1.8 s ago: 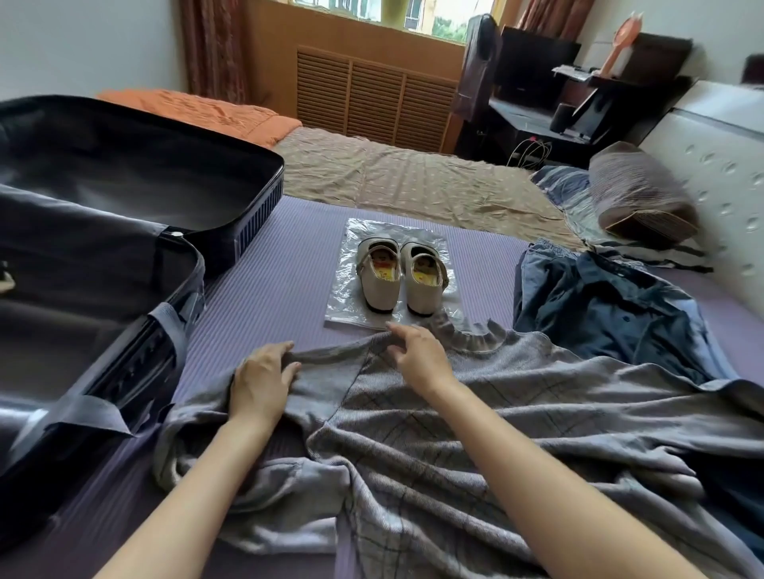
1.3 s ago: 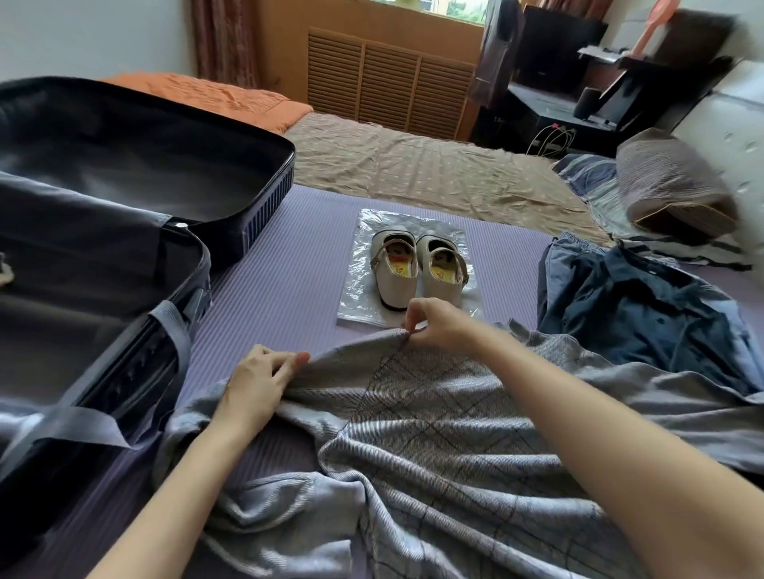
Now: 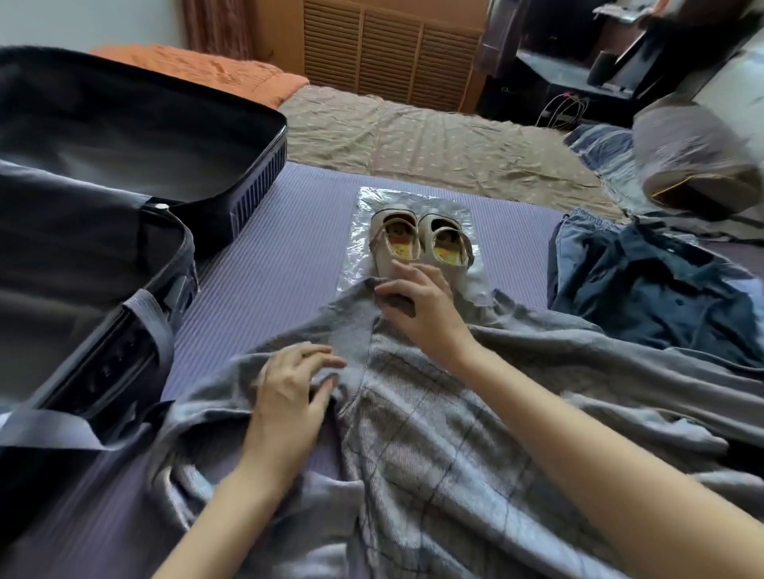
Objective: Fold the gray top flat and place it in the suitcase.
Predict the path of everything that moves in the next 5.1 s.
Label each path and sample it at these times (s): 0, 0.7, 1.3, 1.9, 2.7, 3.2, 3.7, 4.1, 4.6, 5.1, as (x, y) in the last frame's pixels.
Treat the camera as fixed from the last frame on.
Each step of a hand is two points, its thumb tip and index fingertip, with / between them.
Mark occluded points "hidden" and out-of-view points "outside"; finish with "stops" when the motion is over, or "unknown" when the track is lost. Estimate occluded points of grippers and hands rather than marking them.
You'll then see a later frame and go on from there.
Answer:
gray checked long-sleeve top: (489, 424) (541, 501) outside (527, 543) (529, 548) (518, 499) (472, 447) (451, 435) (450, 427) (436, 380)
left hand: (339, 377)/(344, 366) outside/(325, 557) outside/(240, 557) outside (283, 565)/(278, 529) (336, 416)/(298, 392) (303, 387)/(278, 359) (373, 304)/(363, 280) (380, 288)/(370, 285) (328, 196)/(317, 196)
right hand: (382, 309)/(376, 289) outside outside outside outside (402, 452)/(393, 425) (351, 395)/(343, 365) (495, 307)/(489, 292) (514, 299)/(520, 298) (522, 196)/(525, 194)

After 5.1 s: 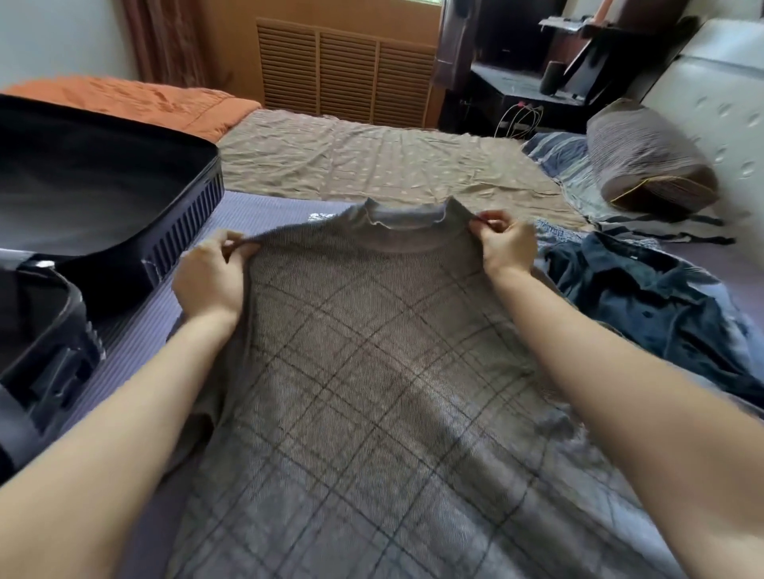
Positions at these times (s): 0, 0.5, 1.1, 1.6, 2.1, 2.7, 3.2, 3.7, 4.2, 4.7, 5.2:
gray checked long-sleeve top: (394, 430) (383, 446) (391, 464) (417, 529) outside outside outside outside outside outside (415, 529)
left hand: (251, 235)/(241, 235) (313, 309)/(291, 278) (297, 522)/(283, 467) outside outside outside outside outside outside outside outside
right hand: (470, 218)/(475, 215) (448, 301)/(455, 281) (415, 560)/(431, 505) outside outside outside outside outside outside outside outside/(416, 545)

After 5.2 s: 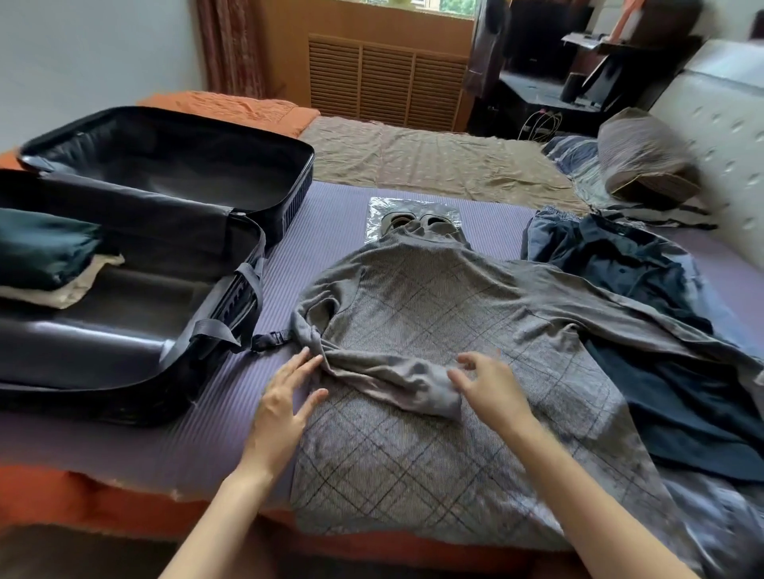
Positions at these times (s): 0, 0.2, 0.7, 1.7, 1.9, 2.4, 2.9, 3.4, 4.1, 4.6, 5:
gray checked long-sleeve top: (454, 361) (455, 358) (452, 350) (452, 334) (453, 332) (452, 337) (448, 331) (446, 331) (445, 329) (442, 329) (433, 319)
left hand: (328, 391)/(321, 352) (342, 389)/(343, 354) (338, 313)/(332, 308) (345, 317)/(350, 304) (342, 294)/(345, 284) (326, 302)/(327, 281) (349, 242)/(338, 256) (341, 278)/(341, 262) (334, 251)/(336, 258) (322, 269)/(319, 263) (331, 287)/(310, 274)
right hand: (449, 367)/(455, 360) (421, 415)/(427, 377) (462, 347)/(457, 356) (469, 323)/(468, 323) (481, 311)/(478, 312) (463, 336)/(465, 310) (502, 279)/(498, 277) (471, 319)/(482, 301) (513, 253)/(508, 254) (440, 283)/(439, 274) (334, 255)/(334, 249)

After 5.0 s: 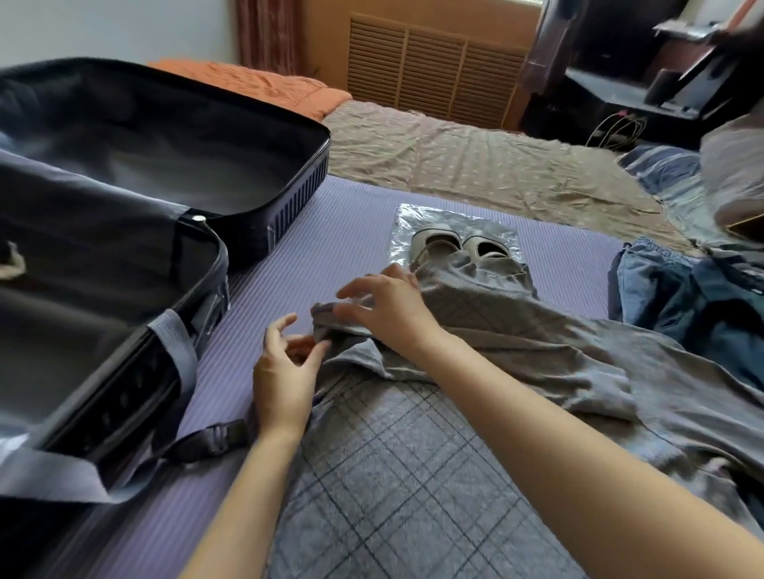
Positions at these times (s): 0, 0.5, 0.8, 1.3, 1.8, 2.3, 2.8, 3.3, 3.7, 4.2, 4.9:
gray checked long-sleeve top: (483, 424) (471, 419) (471, 419) (471, 419) (471, 419) (467, 418) (463, 418) (468, 438) (481, 449) (484, 457) (467, 436)
left hand: (325, 343)/(297, 318) (322, 340)/(296, 315) (321, 341)/(293, 315) (324, 338)/(290, 318) (319, 340)/(289, 312) (315, 336)/(290, 313) (320, 333)/(284, 310) (334, 358)/(318, 346) (299, 364)/(298, 361) (282, 406)/(292, 398) (303, 378)/(288, 359)
right hand: (333, 299)/(336, 285) (338, 259)/(345, 275) (299, 302)/(315, 280) (311, 278)/(325, 279) (337, 281)/(339, 286) (306, 279)/(327, 291) (323, 228)/(337, 253) (380, 379)/(379, 358) (379, 376)/(380, 380) (382, 400)/(373, 389) (315, 277)/(332, 274)

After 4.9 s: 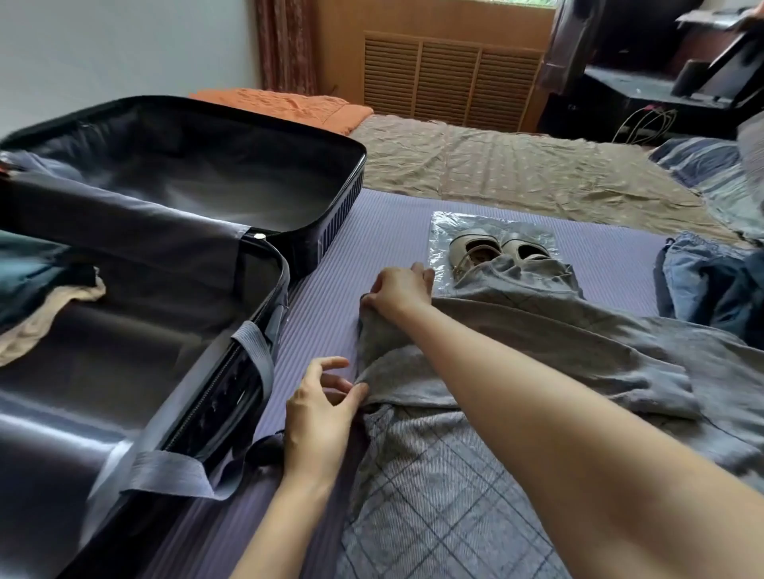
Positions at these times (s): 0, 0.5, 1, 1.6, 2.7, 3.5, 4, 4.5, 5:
gray checked long-sleeve top: (531, 436) (535, 428) (537, 440) (539, 437) (578, 466) (624, 504) outside (674, 535) (592, 482)
left hand: (364, 382)/(350, 364) (377, 376)/(381, 349) (434, 380)/(409, 333) (435, 350)/(399, 310) (668, 427)/(613, 358) (656, 450)/(635, 400) outside outside (602, 403)/(602, 398)
right hand: (363, 286)/(378, 282) (374, 277)/(374, 266) (536, 395)/(522, 343) (593, 416)/(565, 362) (753, 441)/(744, 393) outside outside outside (756, 413)/(730, 382)

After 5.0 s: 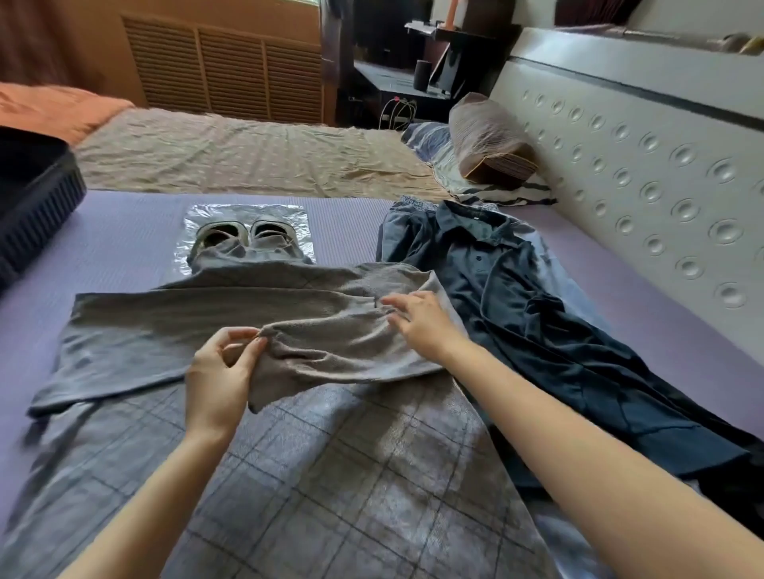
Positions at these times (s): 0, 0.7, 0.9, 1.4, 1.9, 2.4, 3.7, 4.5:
gray checked long-sleeve top: (281, 400) (263, 397) (260, 395) (261, 397) (265, 401) (266, 412) (245, 444) (259, 437)
left hand: (265, 337)/(266, 333) (166, 308)/(162, 303) (178, 320)/(174, 297) (239, 343)/(228, 318) (234, 343)/(227, 311) (189, 450)/(182, 434) (37, 498)/(13, 500) (89, 457)/(75, 464)
right hand: (388, 314)/(380, 297) (344, 279)/(328, 258) (337, 299)/(344, 265) (372, 343)/(379, 307) (344, 334)/(361, 299) (252, 452)/(265, 391) (7, 385)/(69, 356) (141, 296)/(144, 305)

